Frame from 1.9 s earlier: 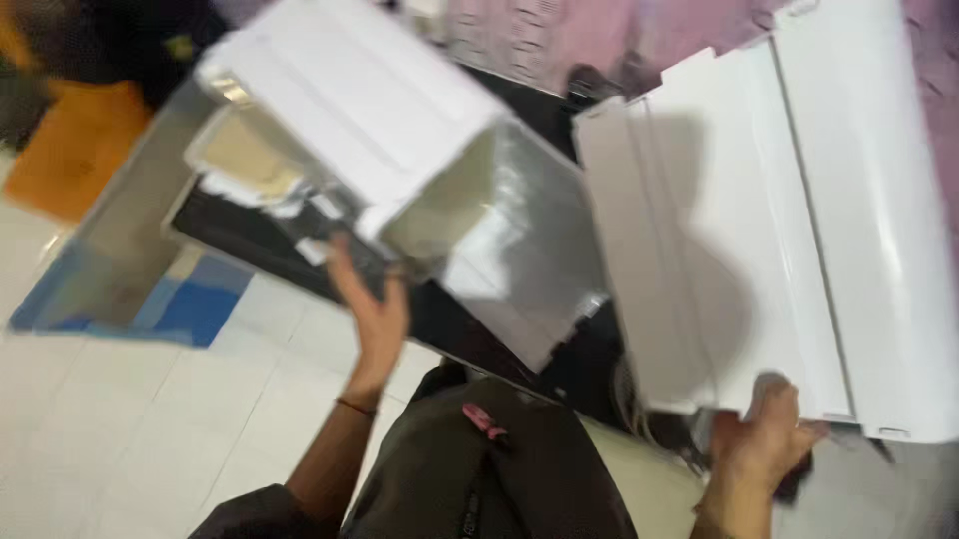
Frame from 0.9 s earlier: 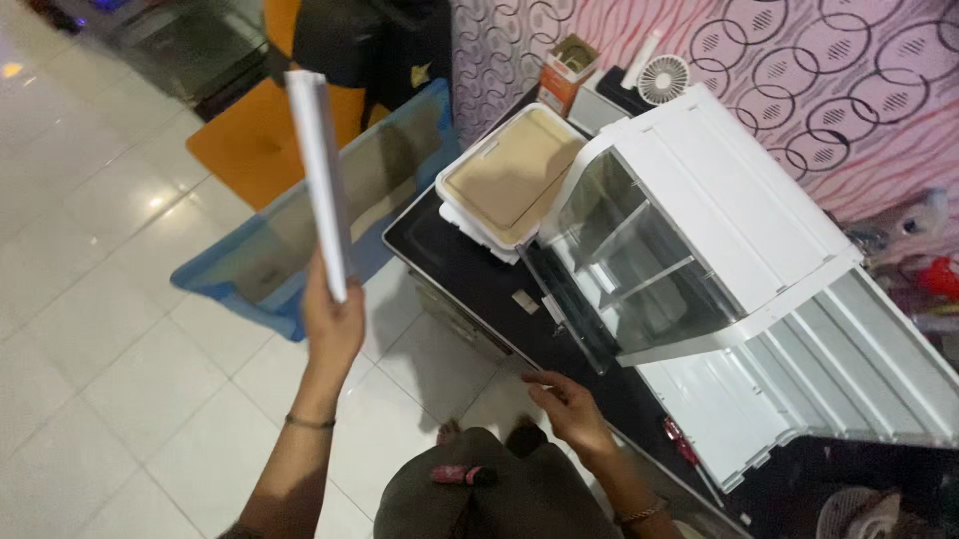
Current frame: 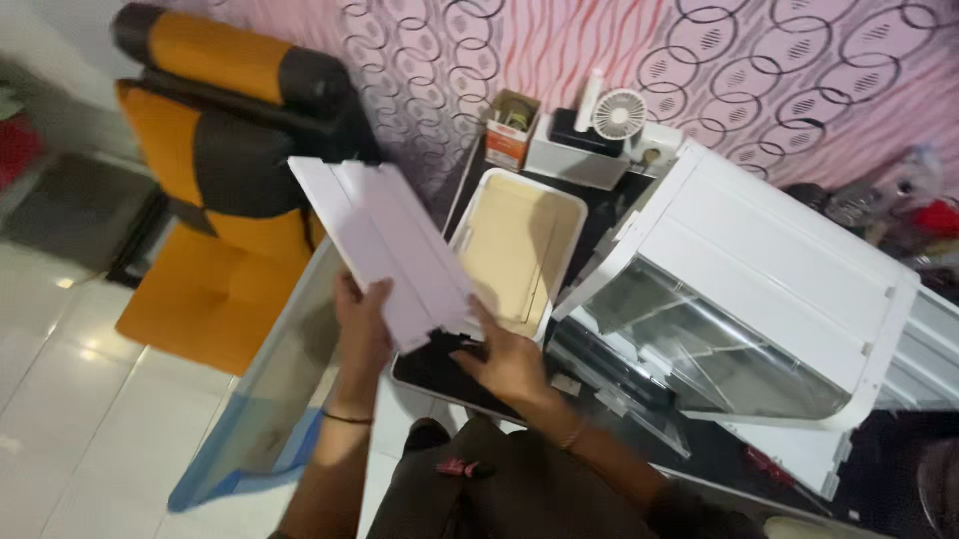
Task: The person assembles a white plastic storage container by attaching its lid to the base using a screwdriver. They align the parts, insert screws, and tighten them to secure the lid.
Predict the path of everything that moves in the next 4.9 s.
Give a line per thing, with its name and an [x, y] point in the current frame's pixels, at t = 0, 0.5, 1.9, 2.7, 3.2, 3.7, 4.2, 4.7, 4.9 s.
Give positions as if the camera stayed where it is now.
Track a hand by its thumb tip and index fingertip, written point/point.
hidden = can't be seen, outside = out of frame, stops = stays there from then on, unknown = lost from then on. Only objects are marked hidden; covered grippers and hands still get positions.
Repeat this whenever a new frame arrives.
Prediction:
white plastic storage container: [742, 292] [742, 292] [742, 292] [752, 244] [792, 255] [766, 258] [744, 244] stops
white plastic panel with curved edge: [382, 247] [515, 223] [521, 248] [594, 254] stops
flat white ribbed plastic panel: [926, 352] [926, 352] [926, 352] [926, 352] outside [879, 328] [875, 325] [886, 328] [893, 325]
red-handled screwdriver: [779, 476] [779, 476] [779, 476] [779, 476] [824, 476] [885, 508] [952, 403] outside outside
left hand: [388, 284]/[370, 263] [456, 243]/[443, 223] [475, 250]/[474, 261] [744, 359]/[711, 312] [807, 366]/[776, 327] [815, 342]/[751, 315] [822, 322]/[755, 299] [833, 333]/[768, 298] [815, 343]/[771, 300]
right hand: [463, 361]/[482, 299] [504, 293]/[499, 302] [571, 490]/[564, 480] outside [882, 529]/[883, 515] outside [924, 402]/[924, 407] [940, 412]/[950, 419] outside

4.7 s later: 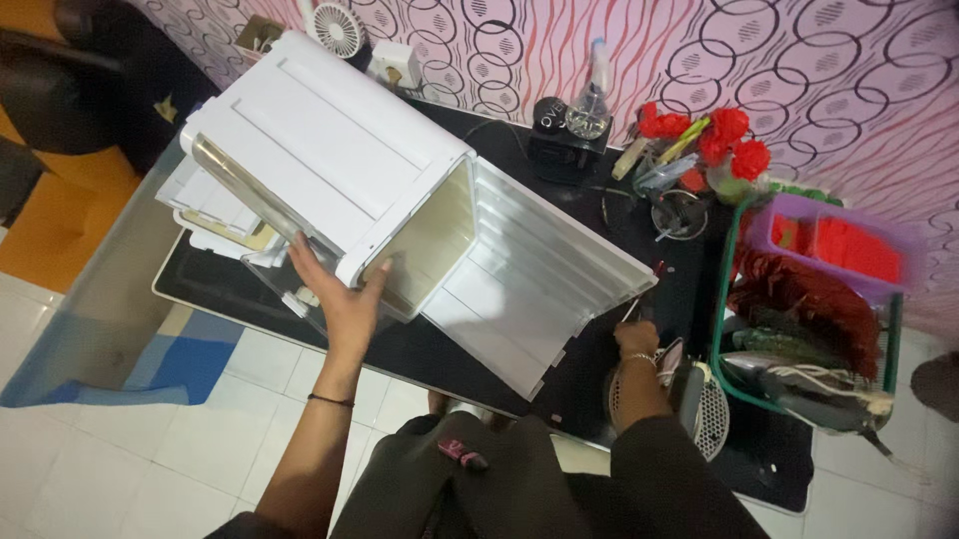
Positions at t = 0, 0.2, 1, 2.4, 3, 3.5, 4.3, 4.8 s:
white plastic storage container: [330, 172] [335, 171] [377, 174] [330, 196] [368, 198] stops
flat white ribbed plastic panel: [554, 247] [561, 244] [589, 277] [412, 383] [428, 371] [424, 365] [427, 384] [397, 401]
small green-handled screwdriver: hidden hidden hidden hidden [474, 315] [485, 338] [493, 305] [498, 286]
left hand: [381, 265]/[295, 236] [382, 276]/[296, 237] [359, 295]/[299, 228] [315, 319]/[283, 288] [421, 329]/[427, 277] [413, 333]/[419, 273] [418, 360]/[414, 291] [366, 382]/[357, 297]
right hand: [624, 321]/[636, 326] [628, 306]/[635, 295] [595, 349]/[610, 335] [428, 485]/[431, 449] [476, 322]/[468, 316] [482, 341]/[473, 340] [404, 237]/[435, 189] [479, 292]/[479, 279]

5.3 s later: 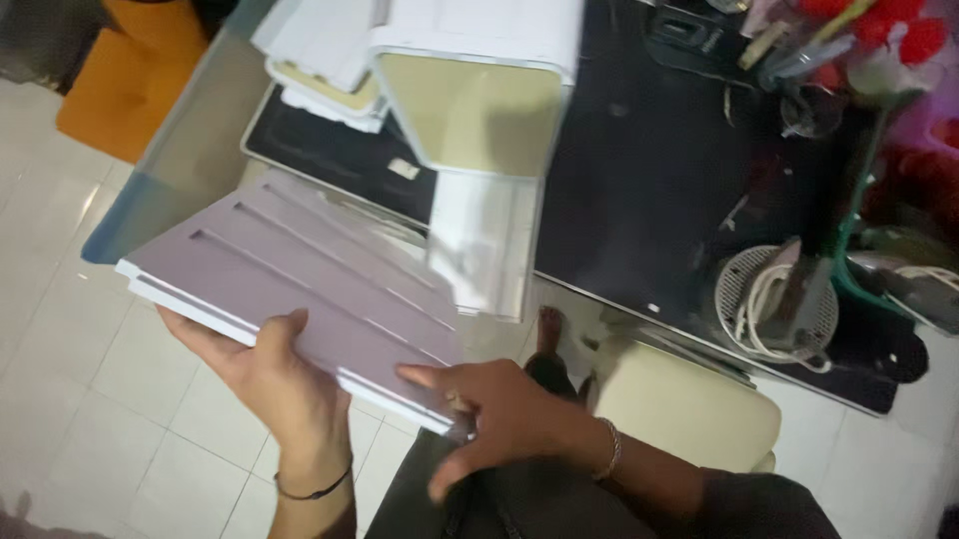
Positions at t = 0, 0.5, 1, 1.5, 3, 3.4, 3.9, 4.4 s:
white plastic storage container: [477, 75] [477, 75] [477, 75] [477, 75] [477, 75] [477, 75] [475, 52] [467, 49]
flat white ribbed plastic panel: [307, 292] [189, 232] [269, 24] [205, 10] [303, 28] stops
small green-handled screwdriver: hidden hidden hidden hidden hidden [422, 393] [485, 433] [538, 318]
left hand: [299, 323]/[180, 271] [139, 318]/[61, 298] [91, 357]/[125, 346] [65, 43]/[103, 54] [158, 70]/[178, 92] [334, 132]/[343, 124] [381, 132]/[394, 124] [406, 184]/[388, 138]
right hand: [442, 452]/[416, 365] [294, 275]/[295, 273] [274, 66]/[293, 67] [266, 65]/[269, 72] [323, 260]/[329, 246] [420, 381]/[434, 376] [479, 412]/[497, 406] [529, 310]/[540, 303]

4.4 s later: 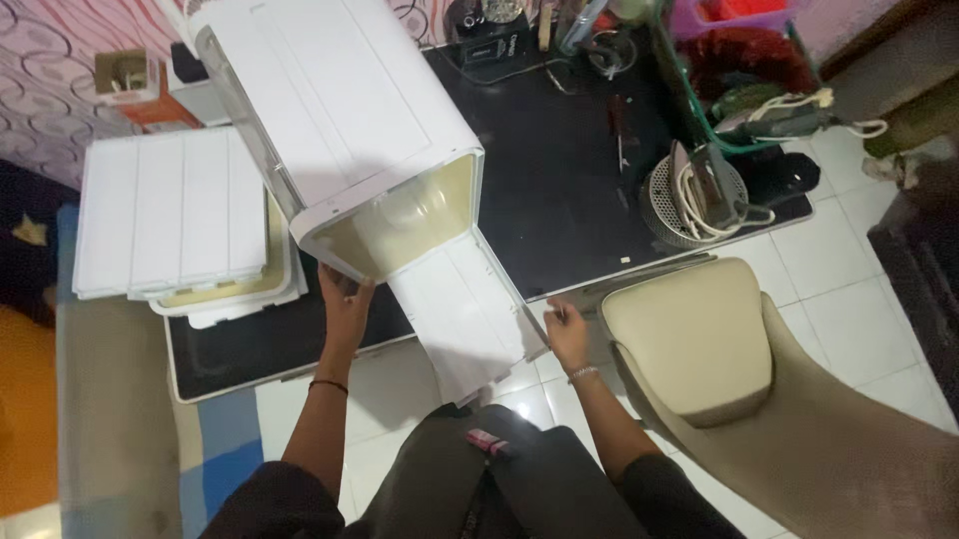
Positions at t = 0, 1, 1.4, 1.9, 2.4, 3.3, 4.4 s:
white plastic storage container: [345, 135] [360, 111] [325, 126] [343, 155] [339, 127] [441, 106] [545, 71]
small green-handled screwdriver: [554, 307] [457, 213] [394, 154] [381, 142] hidden hidden hidden
left hand: [371, 278]/[325, 252] [470, 355]/[480, 353] [500, 345]/[487, 348] [467, 353]/[474, 351] [426, 406]/[425, 409] [264, 495]/[167, 410] [524, 88]/outside
right hand: [544, 306]/[546, 294] [422, 168]/[415, 130] [398, 186]/[394, 149] [381, 180]/[381, 142] [340, 119]/[352, 79] outside outside/[650, 23]

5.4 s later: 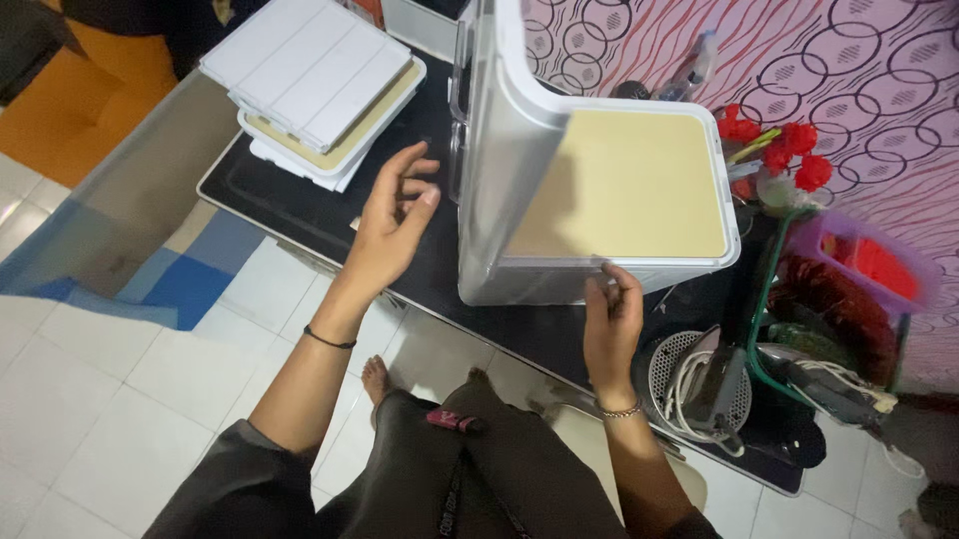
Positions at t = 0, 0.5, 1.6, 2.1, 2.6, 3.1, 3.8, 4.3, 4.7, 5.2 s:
white plastic storage container: [607, 195] [568, 214] [489, 196] [476, 175] [454, 155] [453, 148] stops
small green-handled screwdriver: hidden [526, 329] [565, 283] [497, 244] [418, 199] [417, 179] [425, 176] [431, 174] [428, 171] [422, 155]
left hand: [432, 198]/[422, 151] [403, 144]/[403, 82] [423, 158]/[439, 132] [400, 166]/[416, 146] [411, 160]/[410, 156] [420, 161]/[420, 153] stops
right hand: [593, 287]/[602, 272] [506, 302]/[546, 291] [524, 264]/[580, 259] [486, 266]/[504, 261] [412, 196]/[421, 196] [412, 188]/[420, 189] [433, 185]/[431, 177] [427, 173]/[448, 176] [419, 168]/[439, 160] [413, 154]/[434, 150]

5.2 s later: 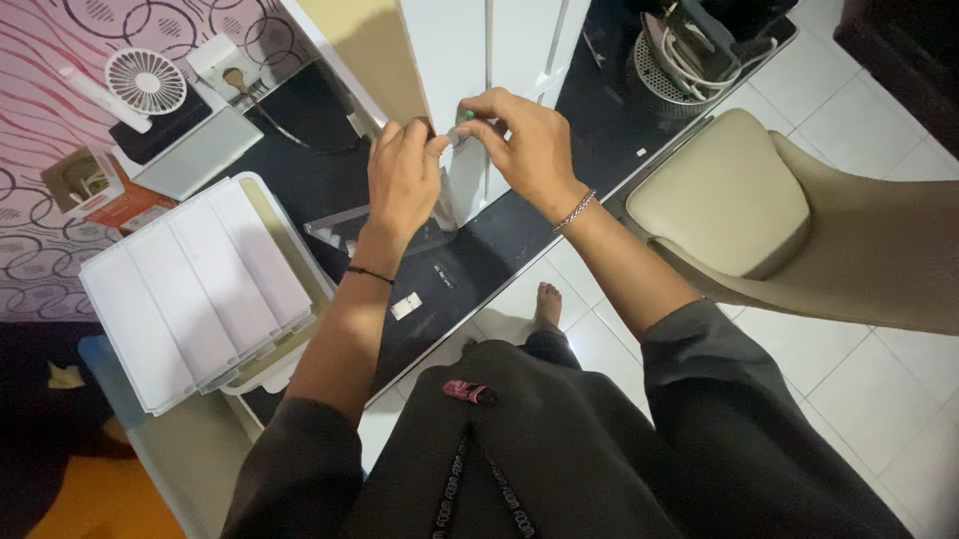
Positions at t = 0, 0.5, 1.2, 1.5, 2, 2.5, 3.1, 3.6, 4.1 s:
white plastic storage container: [442, 105] [442, 101] [443, 99] [442, 97] [441, 96] [438, 99] [440, 101] [442, 92] [450, 84]
small green-handled screwdriver: [466, 118] [485, 150] [485, 163] [487, 160] [475, 107] [487, 122] [487, 163] [470, 179] [586, 77]
right hand: [460, 128]/[468, 103] [478, 156]/[492, 144] [490, 178]/[501, 179] [488, 168]/[499, 165] [456, 112]/[469, 93] [479, 121]/[496, 117] [495, 165]/[492, 157] [476, 177]/[465, 171] [588, 82]/[594, 78]

